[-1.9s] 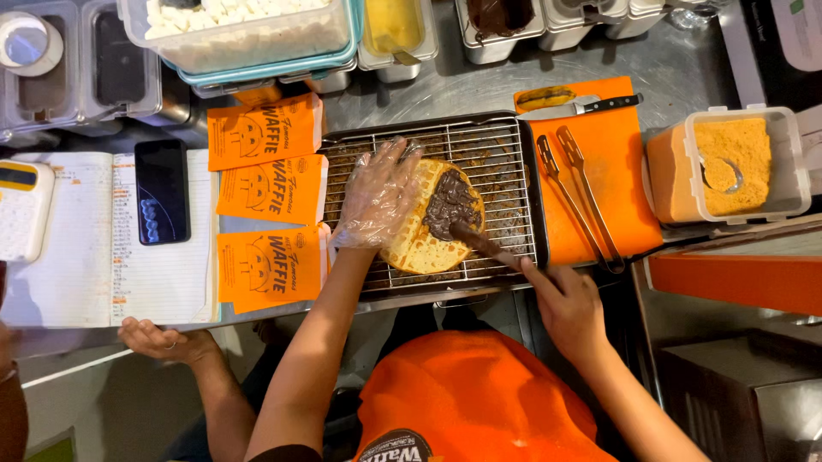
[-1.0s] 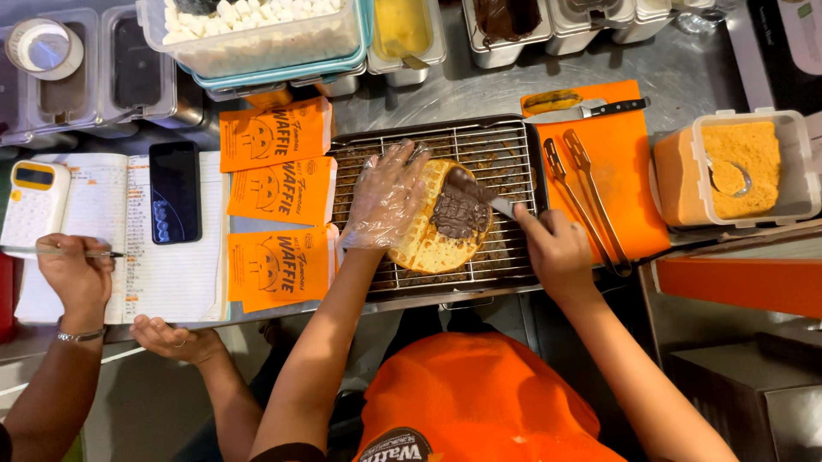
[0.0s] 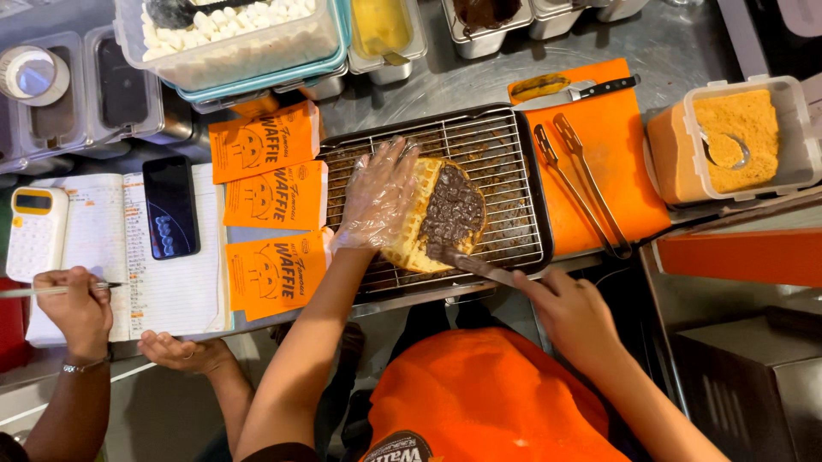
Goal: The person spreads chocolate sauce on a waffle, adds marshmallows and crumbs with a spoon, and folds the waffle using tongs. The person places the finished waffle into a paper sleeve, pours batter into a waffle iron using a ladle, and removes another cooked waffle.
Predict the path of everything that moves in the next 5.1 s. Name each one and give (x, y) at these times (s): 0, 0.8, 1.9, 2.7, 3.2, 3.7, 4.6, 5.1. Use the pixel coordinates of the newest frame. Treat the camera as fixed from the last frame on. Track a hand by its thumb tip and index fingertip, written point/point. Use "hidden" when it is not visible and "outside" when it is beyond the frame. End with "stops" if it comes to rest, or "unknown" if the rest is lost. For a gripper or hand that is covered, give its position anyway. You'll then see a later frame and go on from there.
metal spreading spatula: (491, 271) (527, 260) (501, 255) (486, 250) (463, 268) (467, 293) (493, 231) (486, 225)
right hand: (536, 300)/(516, 275) (563, 294)/(556, 274) (538, 274)/(532, 290) (519, 279)/(516, 264) (495, 295)/(488, 274) (508, 315)/(493, 293) (523, 254)/(522, 239) (514, 244)/(509, 225)

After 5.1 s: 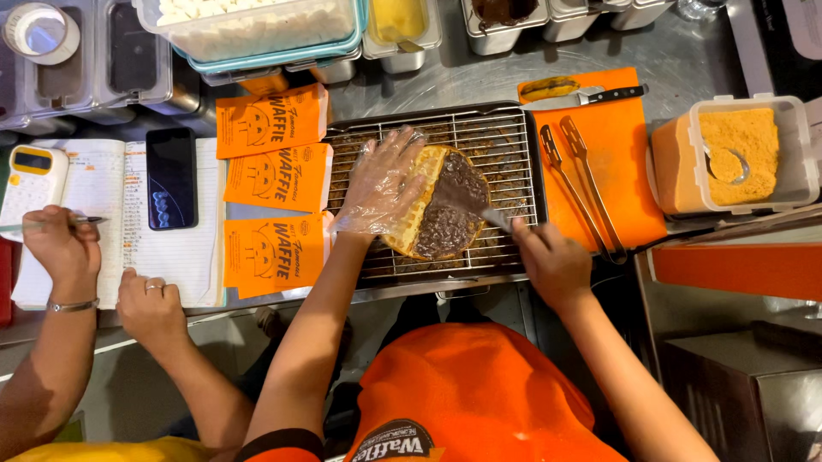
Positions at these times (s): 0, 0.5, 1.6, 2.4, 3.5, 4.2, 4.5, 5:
metal spreading spatula: (492, 216) (508, 229) (512, 201) (495, 178) (540, 5) (555, 9) stops
left hand: (423, 177)/(421, 140) (421, 176)/(419, 138) (421, 179)/(417, 141) (421, 177)/(418, 139) (423, 175)/(416, 137) (318, 130)/(312, 95) outside/(175, 7) outside
right hand: (518, 237)/(515, 218) (542, 258)/(538, 240) (541, 235)/(539, 217) (518, 198)/(518, 185) (541, 1)/outside outside outside outside

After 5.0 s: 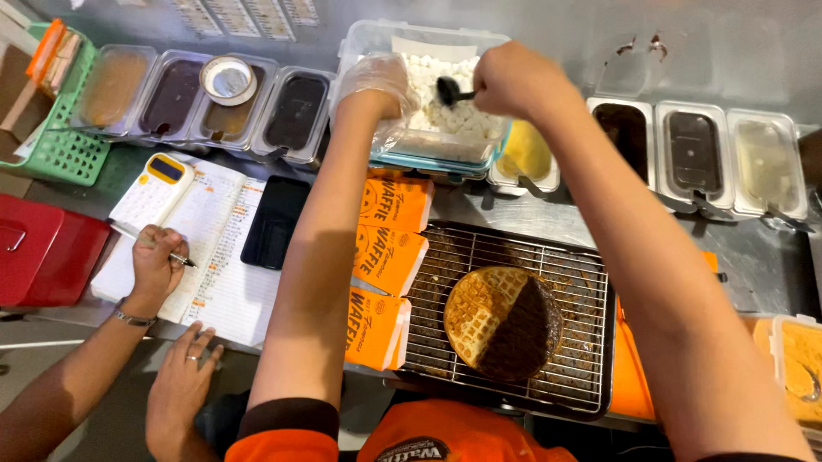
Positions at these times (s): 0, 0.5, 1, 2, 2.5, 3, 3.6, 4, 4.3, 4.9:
black plastic spoon: (470, 95) (465, 92) (584, 324) (577, 353) (574, 357) (581, 207) (469, 115) (521, 136) (569, 352) (568, 396)
left hand: (405, 98)/(394, 90) (432, 73)/(430, 72) (547, 303)/(585, 268) (514, 338)/(526, 316) (528, 322)/(539, 314) (431, 147)/(433, 138) (442, 115)/(432, 112) (490, 119)/(482, 113) (529, 330)/(563, 308) (513, 391)/(515, 361)
right hand: (491, 101)/(484, 98) (483, 101)/(471, 110) (596, 347)/(583, 332) (589, 379)/(587, 358) (592, 386)/(590, 368) (600, 231)/(598, 210) (482, 118)/(475, 117) (540, 151)/(529, 142) (583, 370)/(573, 348) (573, 423)/(575, 405)

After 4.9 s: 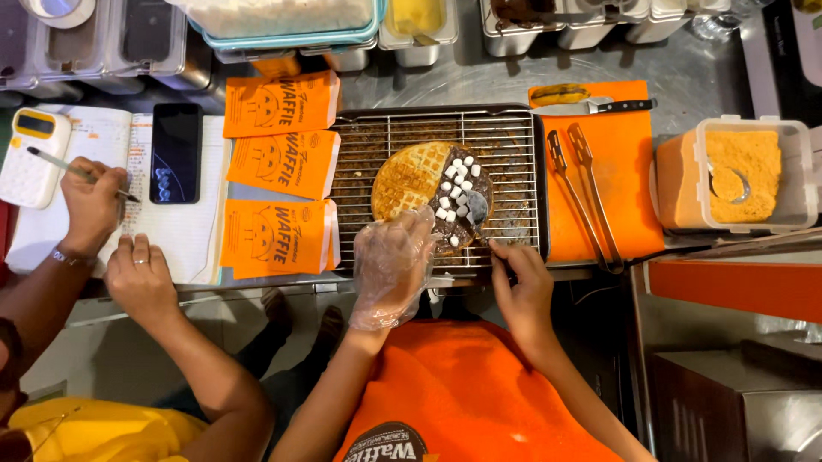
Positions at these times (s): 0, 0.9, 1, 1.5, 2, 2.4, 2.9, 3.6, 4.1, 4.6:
black plastic spoon: (487, 236) (496, 240) (489, 241) outside outside outside (491, 206) (508, 235) (502, 247) (502, 246)
left hand: (432, 244)/(429, 215) (441, 234)/(448, 217) (436, 242)/(443, 225) outside outside outside (461, 178)/(478, 158) (422, 213)/(424, 191) (432, 215)/(424, 209) (412, 213)/(415, 203)
right hand: (496, 260)/(494, 242) (507, 268)/(506, 253) (502, 268)/(502, 254) (393, 6)/outside outside outside (502, 223)/(499, 206) (520, 257)/(518, 241) (513, 270)/(513, 252) (515, 270)/(514, 252)

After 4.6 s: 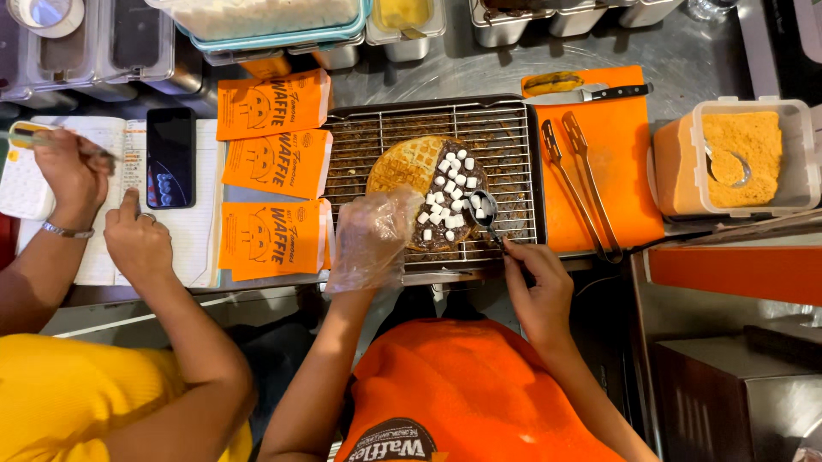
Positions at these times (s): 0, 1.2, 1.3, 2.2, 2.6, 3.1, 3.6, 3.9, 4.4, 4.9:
black plastic spoon: (495, 234) (483, 243) (482, 242) (477, 217) (477, 218) (481, 217) (478, 172) (470, 168) (474, 173) (489, 193)
left hand: (402, 203)/(405, 192) (438, 234)/(435, 217) (437, 235)/(433, 217) (425, 227)/(428, 206) (430, 216)/(431, 199) (431, 210)/(431, 192) (412, 179)/(421, 163) (411, 158)/(424, 145) (424, 153)/(442, 137) (434, 158)/(460, 149)
right hand: (508, 258)/(507, 239) (498, 265)/(494, 247) (500, 265)/(496, 246) (492, 244)/(487, 225) (490, 244)/(484, 225) (493, 237)/(489, 223) (495, 192)/(490, 176) (488, 190)/(480, 173) (493, 195)/(488, 179) (506, 213)/(503, 200)

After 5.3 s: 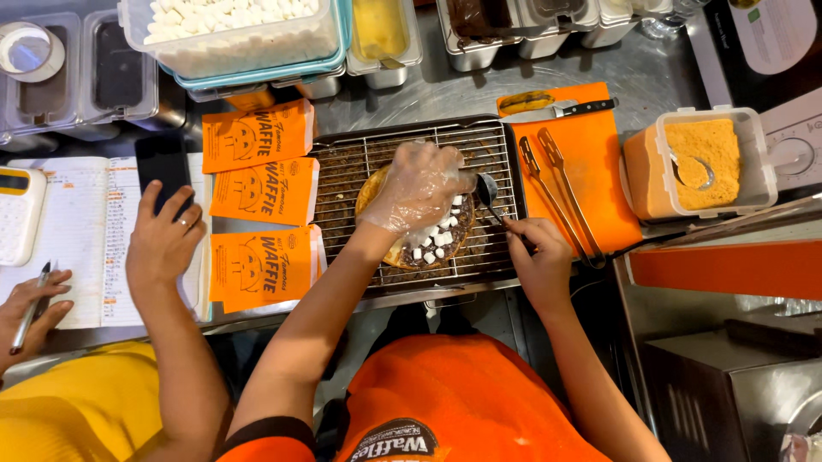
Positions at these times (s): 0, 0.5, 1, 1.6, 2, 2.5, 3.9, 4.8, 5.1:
black plastic spoon: (498, 216) (495, 219) (504, 217) (294, 2) outside stops
small metal crumb spoon: (694, 172) (694, 172) (694, 172) (694, 172) (694, 172) hidden (713, 169) (720, 157) (731, 149)
left hand: (446, 190)/(470, 189) (446, 175)/(470, 168) (442, 205)/(459, 205) (348, 188)/(345, 184) (353, 180)/(355, 160) (415, 166)/(419, 156) (401, 181)/(404, 175) (398, 198)/(400, 189) (397, 201)/(398, 193)
right hand: (511, 233)/(508, 219) (509, 236)/(507, 223) (515, 236)/(514, 223) outside (436, 34)/outside (668, 150)/(684, 140) (731, 182)/(741, 170) (725, 179)/(752, 158) (737, 173)/(759, 157)

